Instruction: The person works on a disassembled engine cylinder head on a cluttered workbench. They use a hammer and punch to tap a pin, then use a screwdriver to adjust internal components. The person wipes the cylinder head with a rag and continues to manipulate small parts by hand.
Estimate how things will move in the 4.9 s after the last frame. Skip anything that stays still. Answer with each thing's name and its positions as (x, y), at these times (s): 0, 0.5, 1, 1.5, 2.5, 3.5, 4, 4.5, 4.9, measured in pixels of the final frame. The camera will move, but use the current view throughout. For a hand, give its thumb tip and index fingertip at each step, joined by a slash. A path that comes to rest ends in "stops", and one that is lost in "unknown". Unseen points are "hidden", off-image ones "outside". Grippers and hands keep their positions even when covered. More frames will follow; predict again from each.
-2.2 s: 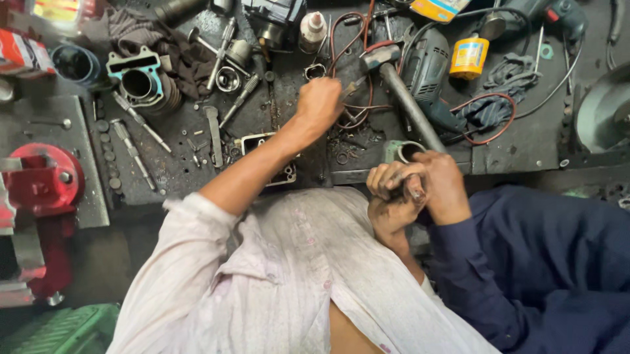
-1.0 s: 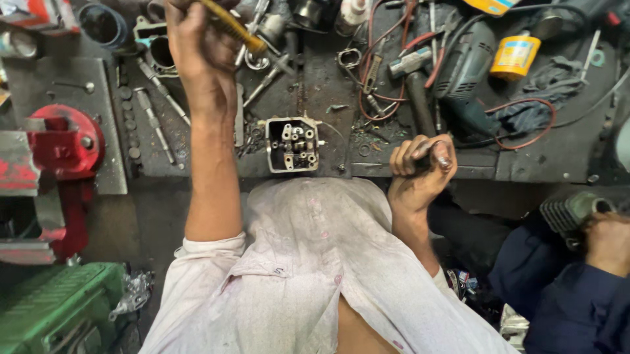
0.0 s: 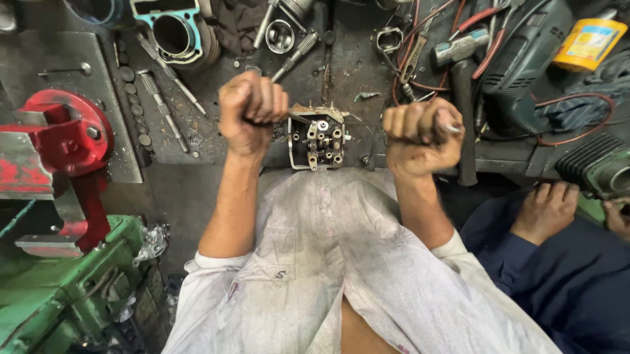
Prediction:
yellow-handled screwdriver: (293, 116) (278, 85) (282, 85) (282, 85) hidden hidden hidden hidden hidden
left hand: (243, 83)/(248, 111) (290, 77)/(288, 103) (296, 76)/(294, 99) (297, 74)/(296, 97) (282, 68)/(283, 97) (285, 69)/(285, 97) stops
right hand: (448, 112)/(431, 133) (396, 74)/(393, 102) (384, 88)/(384, 115) (386, 92)/(384, 116) (377, 104)/(379, 125) (379, 138)/(375, 158) (388, 115)/(383, 140) (410, 104)/(412, 72) (421, 84)/(417, 80)

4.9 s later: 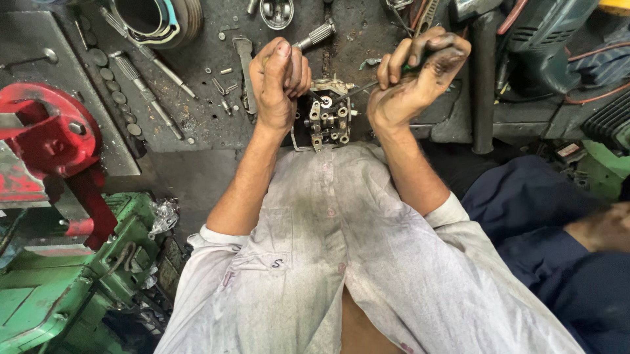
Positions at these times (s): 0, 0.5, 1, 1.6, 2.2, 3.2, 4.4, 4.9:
green-handled screwdriver: (408, 69) (401, 66) (412, 60) (387, 61) (402, 65) (392, 69) (385, 79) (387, 77)
left hand: (283, 45)/(285, 76) (283, 46)/(285, 78) (284, 51)/(285, 79) (297, 63)/(297, 93) (291, 62)/(296, 97) (300, 62)/(295, 94) (277, 61)/(288, 95) (262, 56)/(279, 86)
right hand: (441, 53)/(436, 48) (439, 51)/(425, 45) (442, 48)/(422, 38) (430, 29)/(403, 56) (439, 41)/(412, 56) (432, 39)/(412, 61) (425, 50)/(402, 69) (432, 54)/(405, 70)

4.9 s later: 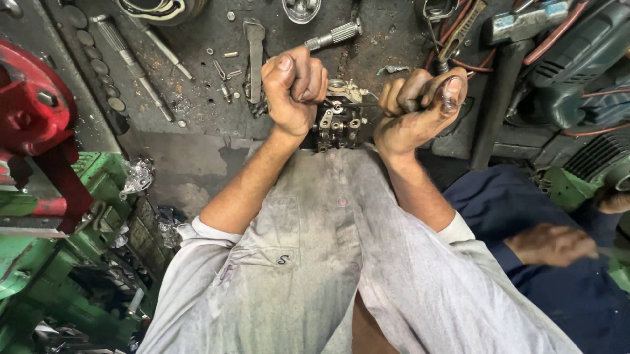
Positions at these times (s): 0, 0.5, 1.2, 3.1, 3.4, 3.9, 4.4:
yellow-handled screwdriver: hidden hidden (335, 109) hidden outside stops
green-handled screwdriver: (411, 102) (408, 104) (419, 107) (525, 6) (518, 17) (486, 8) (467, 16)
left hand: (281, 60)/(293, 91) (305, 48)/(313, 83) (291, 65)/(301, 95) outside outside (297, 72)/(297, 68) (274, 60)/(264, 46)
right hand: (466, 92)/(431, 97) (459, 91)/(430, 99) (467, 95)/(437, 98) (501, 19)/(494, 15) (488, 50)/(495, 28) (461, 18)/outside (495, 15)/(503, 11)

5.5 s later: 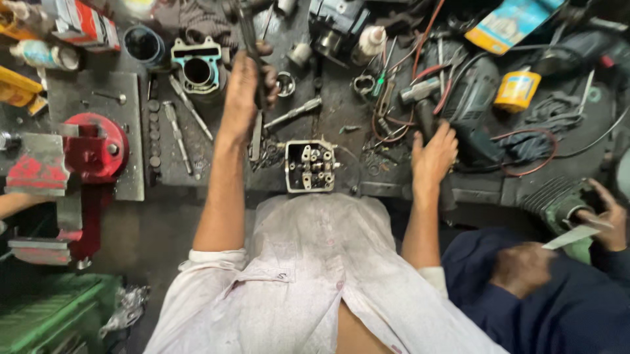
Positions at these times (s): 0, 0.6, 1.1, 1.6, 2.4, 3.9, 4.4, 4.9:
black-handled sledge hammer: (429, 133) (420, 147) (415, 139) (417, 94) (410, 77) (388, 116) (380, 119) (411, 26)
steel punch: (252, 54) (308, 106) (316, 118) (317, 117) (320, 120) (316, 122) (317, 123) (319, 126)
left hand: (250, 61)/(266, 55) (307, 115)/(320, 107) (316, 124)/(325, 119) (317, 124)/(327, 120) (318, 125)/(327, 128) (312, 128)/(325, 130) (313, 130)/(325, 130) (316, 132)/(326, 137)
right hand: (416, 133)/(440, 122) (421, 150)/(428, 144) (398, 152)/(416, 140) (420, 140)/(406, 119) (411, 87)/(400, 77) (372, 118)/(375, 107) (359, 123)/(357, 115) (452, 116)/(461, 60)

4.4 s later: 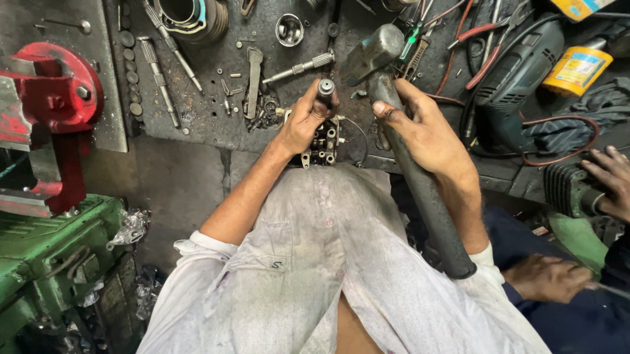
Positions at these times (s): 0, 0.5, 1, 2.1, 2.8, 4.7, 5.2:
black-handled sledge hammer: (404, 138) (519, 140) (400, 149) (421, 151) (403, 150) (430, 101) (422, 99)
steel punch: (325, 93) (325, 102) (313, 111) (274, 51) (330, 77) hidden (241, 39)
left hand: (319, 107)/(334, 101) (322, 110)/(334, 110) (320, 106)/(333, 101) (262, 71)/(280, 72) (323, 101)/(335, 101) unknown
right hand: (376, 108)/(375, 92) (501, 155)/(545, 97) (365, 125)/(360, 110) (409, 110)/(402, 114) (385, 116)/(382, 114) (418, 97)/(449, 74) (338, 130)/(349, 129)

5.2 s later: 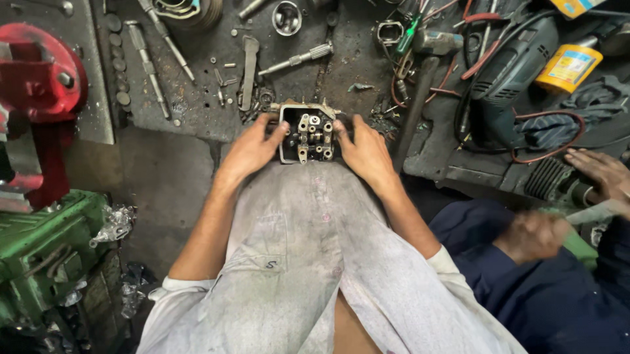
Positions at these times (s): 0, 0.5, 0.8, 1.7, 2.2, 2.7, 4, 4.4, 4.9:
engine cylinder head: (307, 134) (317, 123) (332, 130) (322, 116) (315, 109) (317, 100) stops
black-handled sledge hammer: (420, 93) (420, 93) (420, 93) (420, 93) (420, 93) (420, 93) (420, 93) (420, 93) (422, 111)
left hand: (286, 125)/(272, 114) (290, 128)/(284, 112) (303, 155)/(286, 129) (287, 111)/(288, 85) (333, 78)/(330, 68) (258, 87)/(257, 78) (291, 103)/(286, 85) (289, 109)/(282, 89) (309, 132)/(289, 90)
right hand: (336, 123)/(346, 122) (337, 133)/(345, 114) (366, 159)/(366, 118) (349, 158)/(356, 124) (329, 147)/(318, 137) (389, 110)/(381, 105) (389, 99)/(406, 85) (393, 95)/(406, 87) (408, 107)/(419, 96)

